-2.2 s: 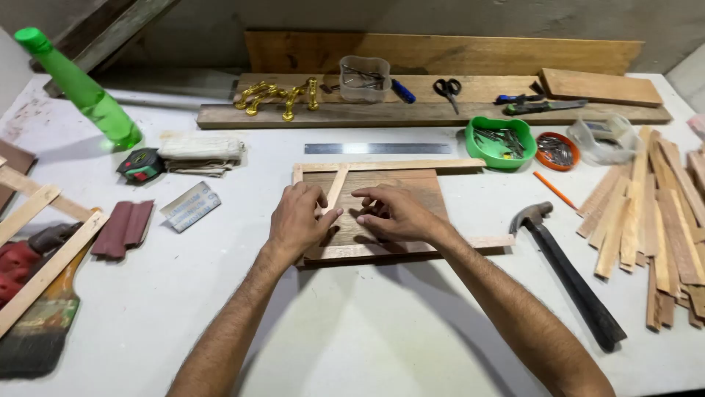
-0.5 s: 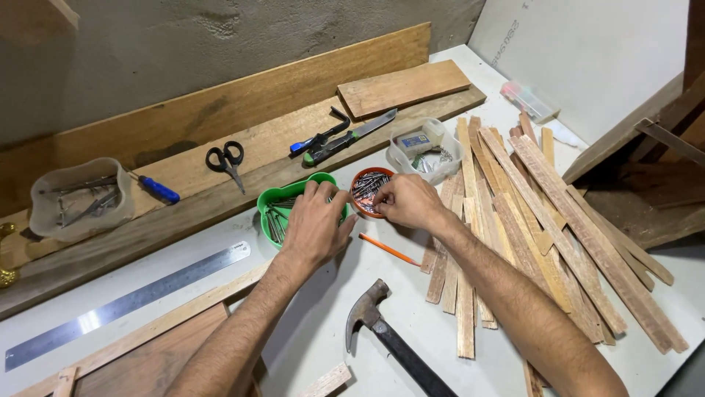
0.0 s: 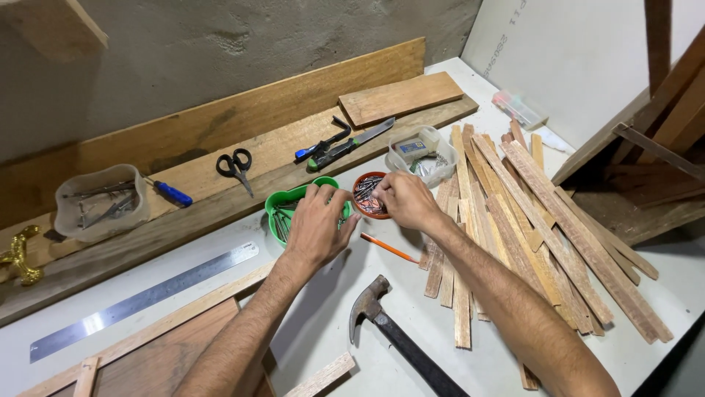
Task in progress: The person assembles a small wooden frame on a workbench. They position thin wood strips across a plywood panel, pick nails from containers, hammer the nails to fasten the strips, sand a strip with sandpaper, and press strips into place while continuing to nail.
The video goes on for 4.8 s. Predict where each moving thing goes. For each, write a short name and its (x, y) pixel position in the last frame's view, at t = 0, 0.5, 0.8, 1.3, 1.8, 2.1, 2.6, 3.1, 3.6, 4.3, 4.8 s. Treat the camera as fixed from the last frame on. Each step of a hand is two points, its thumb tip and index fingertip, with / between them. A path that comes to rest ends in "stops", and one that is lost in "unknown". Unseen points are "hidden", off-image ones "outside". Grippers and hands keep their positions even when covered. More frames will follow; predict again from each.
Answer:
claw hammer with black handle: (410, 348) (410, 348) (410, 348) (410, 348) (424, 359) (365, 345) (296, 355) (278, 346) (280, 343) (278, 351) (277, 345)
small wooden frame with diagonal strip: (182, 362) (182, 362) (182, 362) (182, 362) (182, 362) (182, 362) (182, 362) (182, 381) (182, 374) (181, 387) (179, 386)
small metal nail: (376, 195) (358, 196) (339, 236) (365, 261) (307, 281) (139, 339) hidden hidden hidden hidden hidden
left hand: (358, 218)/(349, 198) (328, 223)/(324, 203) (345, 250)/(338, 220) (366, 270)/(372, 255) (305, 288)/(307, 281) (133, 345)/(139, 338) outside outside outside outside outside
right hand: (378, 191)/(381, 193) (363, 191)/(359, 212) (349, 240)/(349, 254) (374, 302)/(384, 289) (375, 326)/(390, 318) (302, 309)/(316, 320) (235, 327)/(254, 330) (221, 323)/(239, 328) (220, 320)/(239, 317) stops

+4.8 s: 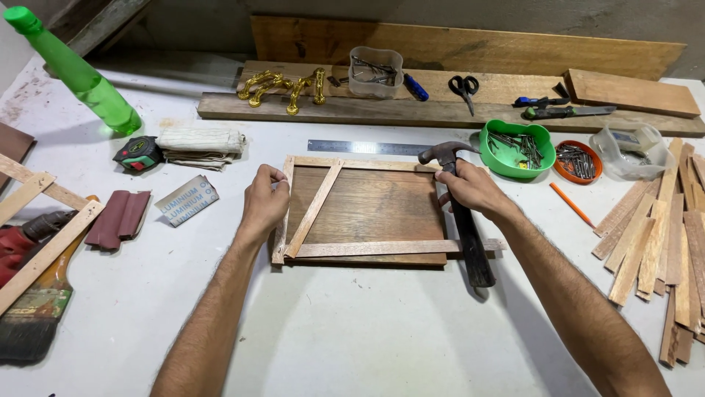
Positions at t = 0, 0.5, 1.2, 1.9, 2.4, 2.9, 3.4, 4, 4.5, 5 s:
claw hammer with black handle: (463, 215) (479, 211) (484, 209) (433, 216) (363, 246) (373, 250) (355, 255) (348, 249) (350, 250) (365, 264)
small metal nail: hidden hidden hidden (300, 193) (289, 236) (295, 240) stops
left hand: (282, 185)/(282, 180) (390, 222)/(392, 217) (404, 248)/(403, 245) (302, 196)/(300, 191) (287, 242)/(286, 239) (292, 246)/(290, 241) stops
right hand: (438, 173)/(444, 182) (456, 170)/(458, 176) (461, 168)/(461, 174) (399, 159)/(400, 175) (336, 202)/(338, 204) (341, 224)/(350, 227) (324, 243)/(330, 229) (322, 231)/(323, 217) (323, 230)/(325, 219) (328, 235)/(337, 235)

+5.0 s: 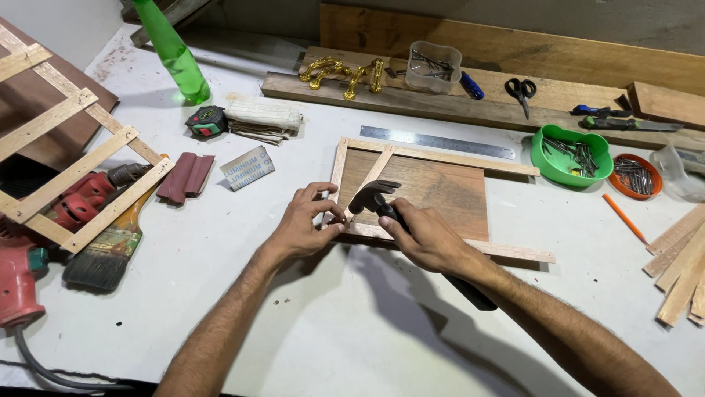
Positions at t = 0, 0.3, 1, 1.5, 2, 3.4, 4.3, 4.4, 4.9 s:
claw hammer with black handle: (427, 245) (430, 242) (422, 232) (427, 235) (427, 247) (610, 301) (615, 314) (617, 319) (614, 303)
left hand: (340, 229)/(338, 224) (337, 235)/(344, 211) (333, 241)/(343, 215) (332, 240)/(344, 215) (334, 238)/(341, 213) (528, 210)/(519, 191) (579, 251)/(578, 248) (583, 253)/(581, 248) (550, 235)/(544, 224)
right hand: (384, 219)/(389, 221) (386, 218)/(389, 219) (382, 210)/(380, 195) (386, 210)/(381, 202) (390, 215)/(397, 232) (609, 250)/(590, 252) (598, 271)/(614, 273) (603, 267)/(619, 269) (592, 246)/(606, 244)

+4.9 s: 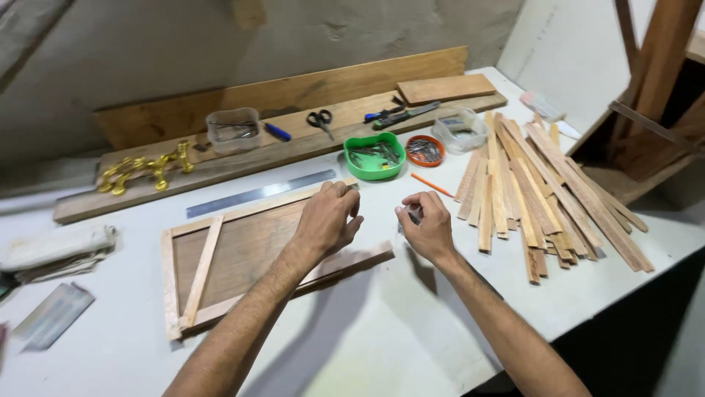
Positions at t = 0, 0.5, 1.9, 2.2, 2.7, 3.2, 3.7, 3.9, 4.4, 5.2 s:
folded sandpaper with gray printed back: (53, 315) (53, 315) (111, 241) (231, 211) (309, 216) (315, 220) (296, 231) (277, 232) (220, 219) (165, 257)
left hand: (359, 221)/(349, 215) (130, 264)/(109, 276) (100, 233)/(101, 238) (217, 202)/(218, 206) (287, 210)/(290, 211) (289, 216)/(288, 215) (270, 226)/(266, 227) (254, 230)/(256, 229) (186, 228)/(192, 233) (148, 266)/(159, 247)
right hand: (397, 212)/(405, 205) (187, 253)/(207, 245) (155, 224)/(156, 222) (246, 211)/(248, 194) (324, 213)/(317, 199) (324, 209)/(317, 200) (281, 229)/(280, 226) (262, 232)/(264, 233) (236, 237)/(234, 232) (204, 262)/(174, 251)

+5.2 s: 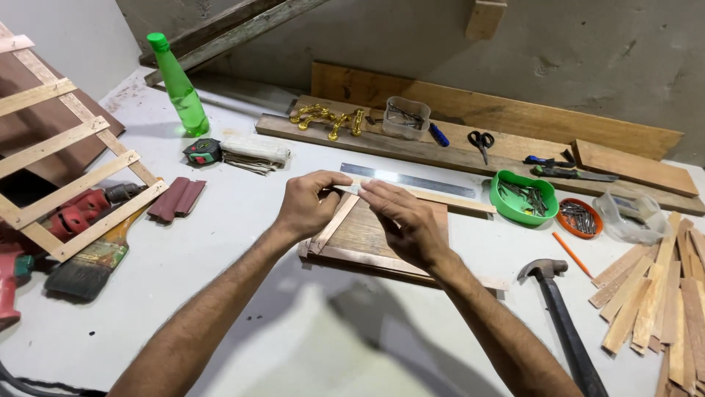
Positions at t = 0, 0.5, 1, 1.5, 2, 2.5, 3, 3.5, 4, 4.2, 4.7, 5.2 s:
folded sandpaper with gray printed back: (350, 192) (337, 229) (350, 220) (346, 218) (344, 223) (355, 207) (336, 236) (379, 212) (417, 201) (365, 207) (271, 206) (230, 193)
left hand: (336, 191)/(349, 182) (328, 236)/(333, 230) (335, 222)/(340, 222) (336, 230)/(343, 228) (336, 237)/(340, 233) (341, 212)/(350, 213) (324, 249)/(325, 243) (348, 204)/(352, 201) (329, 158)/(336, 153) (336, 172)/(342, 167) (265, 191)/(256, 195) (224, 187)/(212, 186)
right hand: (374, 211)/(363, 191) (359, 254)/(339, 236) (373, 242)/(350, 222) (366, 244)/(349, 229) (365, 253)/(346, 232) (379, 237)/(360, 211) (354, 262)/(342, 239) (396, 222)/(384, 204) (435, 203)/(428, 192) (385, 205)/(374, 194) (278, 191)/(283, 192) (240, 183)/(246, 180)

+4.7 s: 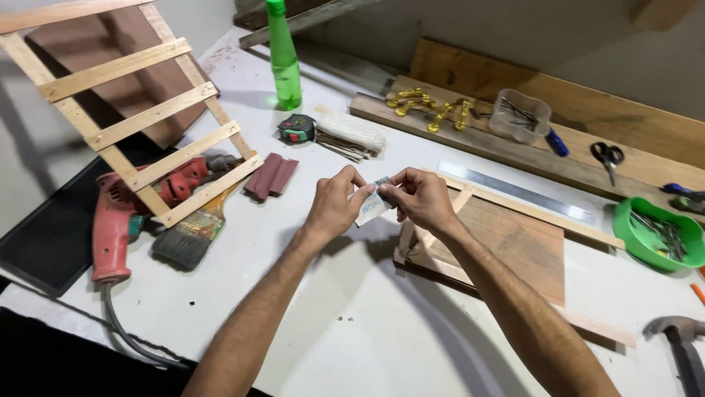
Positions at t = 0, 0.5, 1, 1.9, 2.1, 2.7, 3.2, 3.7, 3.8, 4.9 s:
folded sandpaper with gray printed back: (373, 203) (324, 178) (322, 184) (319, 195) (319, 195) (319, 195) hidden hidden hidden hidden
left hand: (373, 186)/(361, 189) (321, 173)/(309, 169) (338, 163)/(322, 162) (442, 245)/(431, 227) (442, 247)/(428, 235) (497, 232)/(487, 222) outside outside outside outside
right hand: (383, 188)/(386, 189) (335, 169)/(341, 166) (360, 158)/(365, 151) (447, 269)/(451, 238) (449, 270)/(453, 238) (544, 284)/(550, 268) outside outside outside outside

